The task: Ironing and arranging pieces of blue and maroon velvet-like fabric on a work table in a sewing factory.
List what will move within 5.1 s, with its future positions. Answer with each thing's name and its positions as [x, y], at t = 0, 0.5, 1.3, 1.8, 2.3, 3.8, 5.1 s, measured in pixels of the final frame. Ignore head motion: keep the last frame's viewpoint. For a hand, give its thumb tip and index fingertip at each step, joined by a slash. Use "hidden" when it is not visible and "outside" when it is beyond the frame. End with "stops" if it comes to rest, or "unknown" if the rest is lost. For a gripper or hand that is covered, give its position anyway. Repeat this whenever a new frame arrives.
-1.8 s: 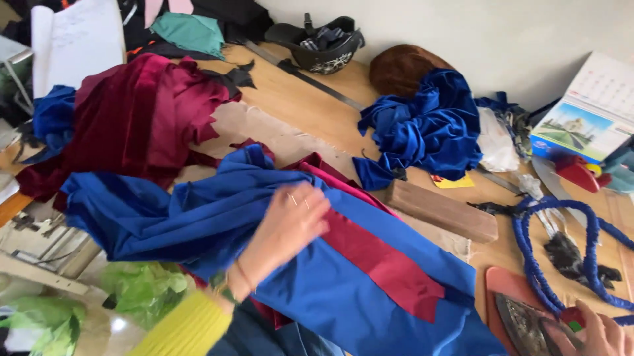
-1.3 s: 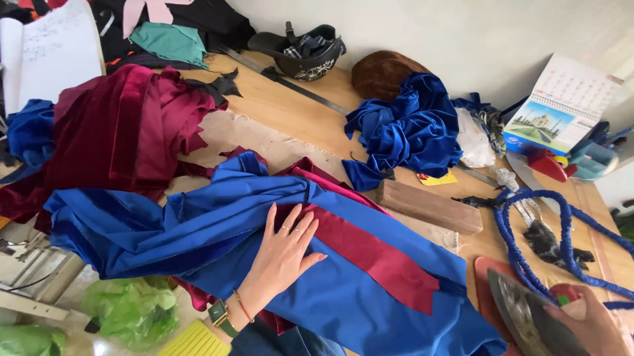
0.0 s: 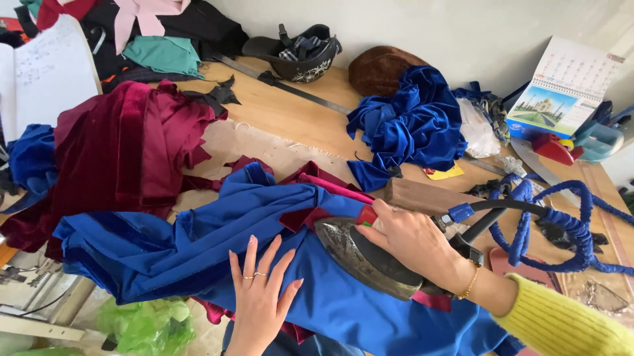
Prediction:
large blue velvet garment: [272, 257] [272, 257] [272, 257] [272, 257] [272, 257] [297, 256] [298, 238]
maroon fabric strip: [342, 235] [342, 235] [342, 235] [381, 256] [421, 255] [417, 128] [417, 128]
steam iron with red handle and blue cord: [384, 253] [385, 252] [581, 313] [581, 314] [591, 317] stops
left hand: [299, 279]/[294, 251] [314, 264]/[307, 239] [359, 273]/[351, 242] [340, 231]/[338, 218] [410, 203]/[406, 200] [385, 250]/[375, 236] [206, 252]/[208, 248]
right hand: [362, 229]/[386, 220] [359, 231]/[384, 219] [576, 261]/[566, 261] [582, 268]/[576, 269] [454, 258]/[461, 222] [536, 315]/[532, 316] [568, 266]/[564, 253]

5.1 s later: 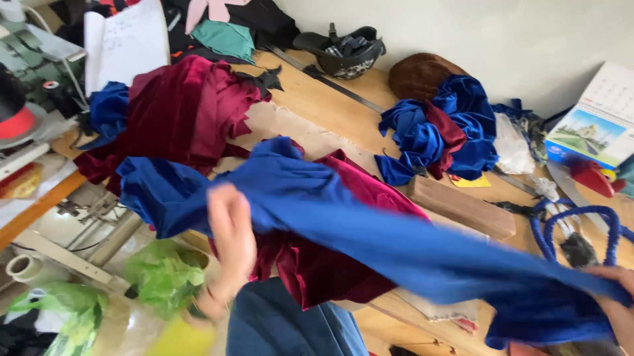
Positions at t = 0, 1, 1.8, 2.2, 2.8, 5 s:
large blue velvet garment: [317, 213] [284, 194] [298, 193] [294, 196] [292, 184] [298, 233]
left hand: [238, 200]/[240, 197] [270, 124]/[261, 122] [245, 102]/[239, 111] [246, 115]/[235, 120] [215, 109]/[215, 103] [205, 153]/[211, 151]
right hand: [584, 287]/[582, 273] [480, 251]/[488, 237] [467, 243]/[463, 250] [483, 235]/[479, 239] [563, 243]/[556, 240] [560, 290]/[559, 289]

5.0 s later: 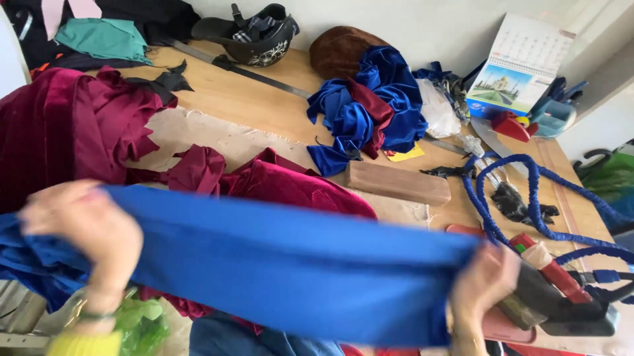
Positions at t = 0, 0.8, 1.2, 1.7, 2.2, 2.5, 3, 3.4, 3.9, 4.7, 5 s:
large blue velvet garment: [228, 257] [202, 242] [202, 249] [228, 244] [209, 271] [209, 254] [210, 246] [201, 244] stops
maroon fabric strip: [375, 111] [375, 111] [375, 111] [375, 111] [375, 111] [375, 111] [375, 111] [375, 111] [375, 107] [431, 315] [406, 301]
left hand: [84, 193]/[95, 188] [289, 243]/[292, 208] [253, 200]/[258, 181] [258, 182]/[250, 179] [168, 235]/[172, 233] [184, 189]/[168, 175] [258, 218]/[261, 190] [276, 258]/[274, 216] [340, 261]/[328, 227] [401, 336]/[409, 330] [348, 330]/[346, 332]
right hand: [492, 248]/[492, 246] [338, 255]/[335, 215] [393, 217]/[383, 202] [418, 215]/[416, 209] [485, 307]/[485, 296] [394, 209]/[391, 207] [366, 234]/[364, 206] [367, 246]/[356, 220] [376, 127]/[382, 128] [470, 297]/[457, 311] [461, 265]/[456, 280]

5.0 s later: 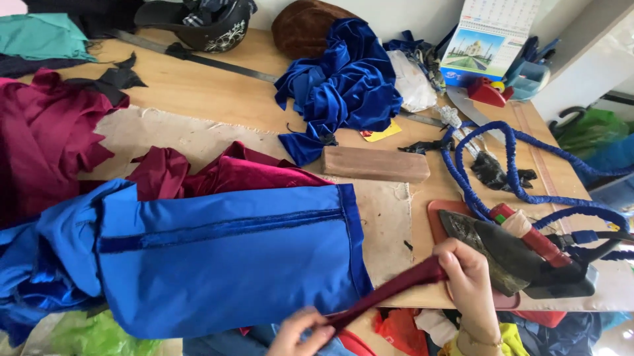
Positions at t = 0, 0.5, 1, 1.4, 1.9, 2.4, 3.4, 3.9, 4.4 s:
maroon fabric strip: [386, 292] [324, 253] [357, 251] [313, 257] [299, 218] [301, 222] [280, 223] stops
steam iron with red handle and blue cord: [515, 252] [515, 252] [515, 252] [515, 252] [515, 252] [515, 252] [515, 252] [510, 254] [486, 253]
left hand: [331, 326]/[331, 328] [273, 255]/[270, 254] [324, 288]/[312, 287] [280, 261]/[271, 265] [263, 242]/[257, 238] [303, 262]/[290, 227] [327, 251]/[313, 216] [346, 248]/[328, 215] [279, 253]/[254, 225]
right hand: [439, 249]/[434, 265] [379, 237]/[375, 232] [326, 274]/[314, 253] [387, 235]/[379, 232] [371, 218]/[368, 212] [339, 242]/[338, 211] [326, 247]/[326, 217] [489, 232]/[519, 207] [465, 234]/[484, 214]

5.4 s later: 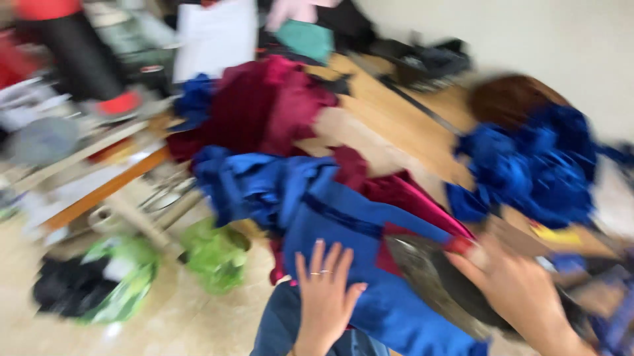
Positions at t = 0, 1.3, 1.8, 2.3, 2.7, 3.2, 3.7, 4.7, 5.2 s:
maroon fabric strip: [391, 249] [391, 249] [391, 249] [391, 249] [391, 249] [391, 249] [391, 249] [438, 181] [427, 171]
steam iron with red handle and blue cord: [466, 287] [452, 252] [472, 291] [459, 273] [521, 315] [479, 282] outside outside outside
left hand: [366, 283]/[350, 250] [364, 289]/[352, 259] [363, 283]/[353, 253] [362, 229]/[360, 215] [362, 231]/[362, 215] [367, 235]/[368, 217] [404, 278]/[410, 255] [460, 176]/[468, 160] [467, 324]/[483, 279]
right hand: [454, 264]/[483, 250] [470, 239]/[490, 217] [463, 264]/[483, 236] [439, 250]/[469, 241] [507, 295]/[538, 278] [461, 267]/[492, 257] outside/[584, 350] outside [518, 277]/[534, 251]

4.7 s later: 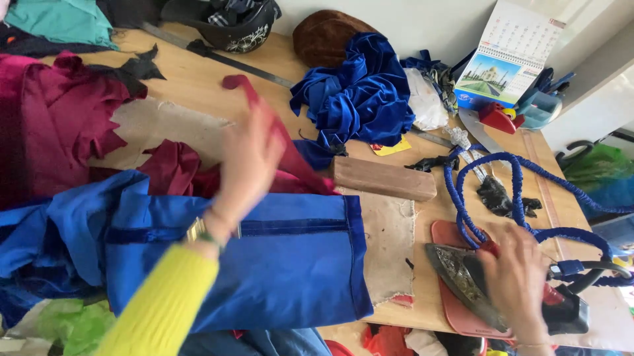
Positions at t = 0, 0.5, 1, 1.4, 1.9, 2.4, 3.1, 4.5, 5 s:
maroon fabric strip: [282, 143] [270, 137] stops
wooden block: [384, 178] [384, 178] [370, 168] [299, 228] [317, 215] [393, 178] stops
left hand: [272, 140]/[272, 120] [335, 272]/[333, 227] [239, 262]/[215, 227] [221, 256]/[207, 229] [251, 267]/[226, 234] [344, 261]/[334, 219] [343, 259]/[336, 225] [246, 220]/[240, 194] [221, 210]/[222, 207]
right hand: [479, 252]/[488, 224] [369, 204]/[372, 177] [359, 188]/[374, 153] [286, 255]/[289, 207] [310, 234]/[317, 188] [375, 186]/[388, 158] [384, 245]/[390, 223] [404, 161]/[411, 147] [235, 216]/[232, 203]

